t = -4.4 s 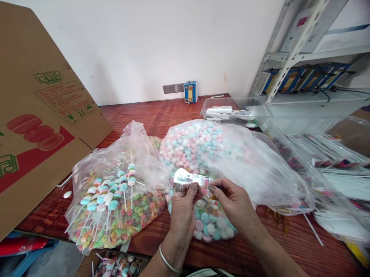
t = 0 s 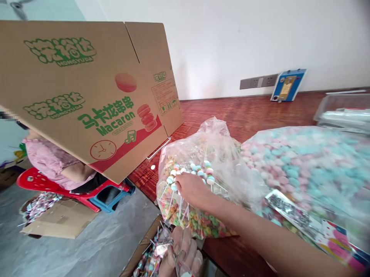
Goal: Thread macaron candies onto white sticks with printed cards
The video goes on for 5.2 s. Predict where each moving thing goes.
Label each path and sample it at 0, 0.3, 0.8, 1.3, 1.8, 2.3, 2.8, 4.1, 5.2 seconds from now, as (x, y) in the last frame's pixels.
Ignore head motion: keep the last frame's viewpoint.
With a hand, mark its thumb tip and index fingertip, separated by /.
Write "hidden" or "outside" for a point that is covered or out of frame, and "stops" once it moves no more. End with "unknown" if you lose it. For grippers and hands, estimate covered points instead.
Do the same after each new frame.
clear printed candy sleeve: (176, 260) (168, 252) (183, 248) (223, 195) (317, 239) (346, 259) (341, 256) (317, 235) (329, 237)
macaron candy skewer: (175, 183) (192, 188) (233, 201) (316, 227) outside outside outside outside (363, 274)
left hand: (171, 246)/(179, 253) (158, 246)/(167, 252) (169, 227)/(173, 233) (211, 191)/(212, 195) (304, 223)/(294, 224) (327, 234)/(315, 236) (326, 235)/(314, 234) (330, 223)/(324, 230) (347, 239)/(369, 262)
right hand: (177, 183)/(177, 187) (167, 198)/(161, 198) (192, 177)/(193, 169) outside unknown

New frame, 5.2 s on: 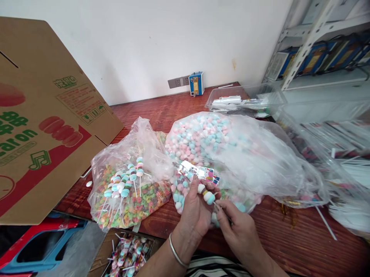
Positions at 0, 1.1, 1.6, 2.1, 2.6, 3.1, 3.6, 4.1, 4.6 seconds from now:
clear printed candy sleeve: (190, 178) (189, 179) (194, 184) (195, 183) (192, 179) (192, 184) (194, 182) (195, 185) (196, 185)
macaron candy skewer: (201, 189) (200, 191) (201, 192) (201, 192) (196, 184) (196, 188) (196, 185) (198, 188) (198, 188)
left hand: (195, 175)/(203, 182) (185, 170)/(195, 177) (191, 172)/(198, 171) (187, 169)/(193, 175) (192, 171)/(200, 177) (191, 169)/(191, 175) (186, 169)/(196, 171) (191, 168)/(197, 174) (187, 165)/(192, 168)
right hand: (218, 209)/(213, 209) (217, 209)/(215, 219) (216, 206)/(215, 218) (214, 209)/(211, 216) (216, 207)/(212, 212) (215, 212)/(210, 208) (216, 201)/(213, 213) (219, 210)/(214, 209) (218, 204)/(215, 216)

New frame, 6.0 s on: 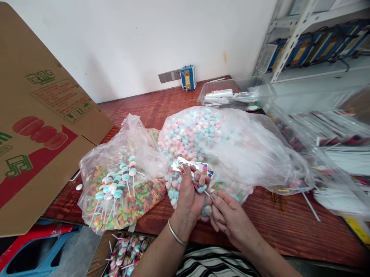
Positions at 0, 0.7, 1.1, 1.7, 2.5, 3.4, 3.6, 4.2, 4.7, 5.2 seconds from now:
clear printed candy sleeve: (194, 179) (195, 180) (195, 179) (196, 178) (201, 179) (196, 177) (201, 178) stops
macaron candy skewer: (195, 182) (197, 182) (197, 181) (198, 181) (202, 181) (197, 179) (201, 180) stops
left hand: (185, 164)/(194, 168) (184, 164)/(194, 168) (193, 167)/(194, 164) (193, 166)/(192, 168) (200, 170)/(204, 172) (188, 157)/(192, 156) (194, 159)/(202, 163) (200, 167)/(208, 169) (201, 167)/(203, 171) (202, 170)/(206, 169)
right hand: (212, 192)/(210, 204) (213, 196)/(212, 207) (213, 195)/(209, 207) (212, 202)/(210, 206) (217, 202)/(213, 206) (216, 204)/(211, 206) (214, 202)/(211, 208) (221, 198)/(219, 211) (218, 198)/(216, 207) (218, 194)/(217, 207)

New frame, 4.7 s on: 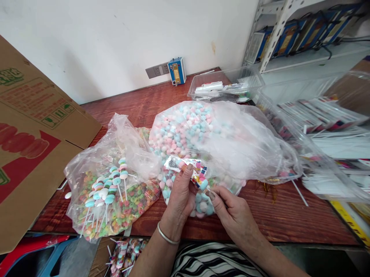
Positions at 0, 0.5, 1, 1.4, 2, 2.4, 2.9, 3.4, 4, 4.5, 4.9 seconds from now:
clear printed candy sleeve: (195, 176) (194, 175) (196, 174) (189, 175) (189, 175) (194, 176) (198, 168) (205, 165) (196, 179) (199, 168) (200, 166)
macaron candy skewer: (197, 178) (195, 177) (197, 175) (190, 176) (190, 177) (196, 181) (199, 173) (204, 169) (197, 180) (200, 169) (200, 168)
left hand: (192, 165)/(195, 169) (193, 168)/(198, 166) (195, 165)/(203, 172) (181, 156)/(185, 155) (180, 152)/(185, 153) (196, 159)/(199, 162) (210, 176)/(207, 165) (207, 177)/(196, 162) (198, 169)/(197, 162) (211, 182)/(197, 158) (203, 177)/(193, 160)
right hand: (211, 195)/(210, 204) (210, 191)/(210, 204) (209, 193)/(205, 199) (208, 196)/(205, 203) (206, 196)/(206, 208) (208, 191)/(204, 185) (211, 184)/(209, 190) (209, 183)/(208, 191) (211, 188)/(208, 189) (208, 179)/(205, 182) (205, 185)/(203, 191)

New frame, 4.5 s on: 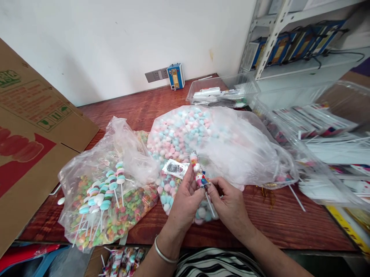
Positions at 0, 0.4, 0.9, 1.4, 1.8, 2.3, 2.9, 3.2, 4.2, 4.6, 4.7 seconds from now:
clear printed candy sleeve: (198, 172) (199, 171) (200, 177) (196, 182) (183, 181) (187, 168) (197, 167) (197, 169) (181, 165) (191, 174) (186, 172)
macaron candy skewer: (199, 174) (199, 172) (200, 179) (197, 183) (184, 182) (188, 170) (198, 168) (198, 171) (182, 166) (191, 174) (187, 173)
left hand: (210, 187)/(196, 162) (202, 181)/(192, 165) (194, 172)/(202, 168) (196, 172)/(196, 171) (180, 167)/(178, 166) (199, 177)/(202, 176) (203, 194)/(207, 202) (202, 191)/(206, 197) (193, 180)/(198, 182) (199, 185)/(205, 183) (197, 184)/(202, 182)
right hand: (207, 184)/(204, 187) (204, 190)/(202, 196) (208, 193)/(203, 197) (205, 193)/(202, 192) (200, 202)/(201, 214) (202, 195)/(198, 196) (209, 196)/(205, 200) (212, 194)/(207, 196) (206, 191)/(203, 201) (203, 197)/(201, 201) (204, 195)/(201, 197)

